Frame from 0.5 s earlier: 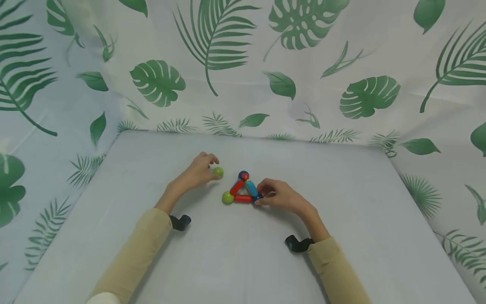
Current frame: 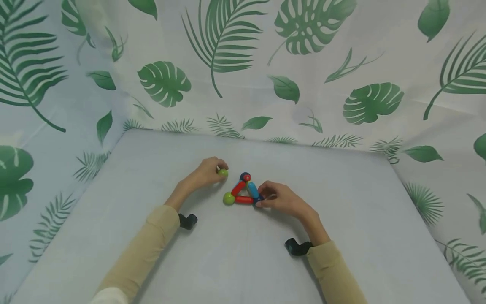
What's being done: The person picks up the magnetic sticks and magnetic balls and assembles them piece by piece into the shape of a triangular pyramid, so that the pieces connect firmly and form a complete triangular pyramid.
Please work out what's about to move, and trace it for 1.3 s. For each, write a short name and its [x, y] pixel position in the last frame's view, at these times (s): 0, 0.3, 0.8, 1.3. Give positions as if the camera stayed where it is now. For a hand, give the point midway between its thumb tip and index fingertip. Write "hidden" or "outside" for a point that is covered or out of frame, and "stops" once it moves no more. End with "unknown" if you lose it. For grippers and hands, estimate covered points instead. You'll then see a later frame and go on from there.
green magnetic ball: [222, 171] [238, 173] [246, 176] [248, 178]
left hand: [234, 173] [248, 174] [256, 176] [259, 179]

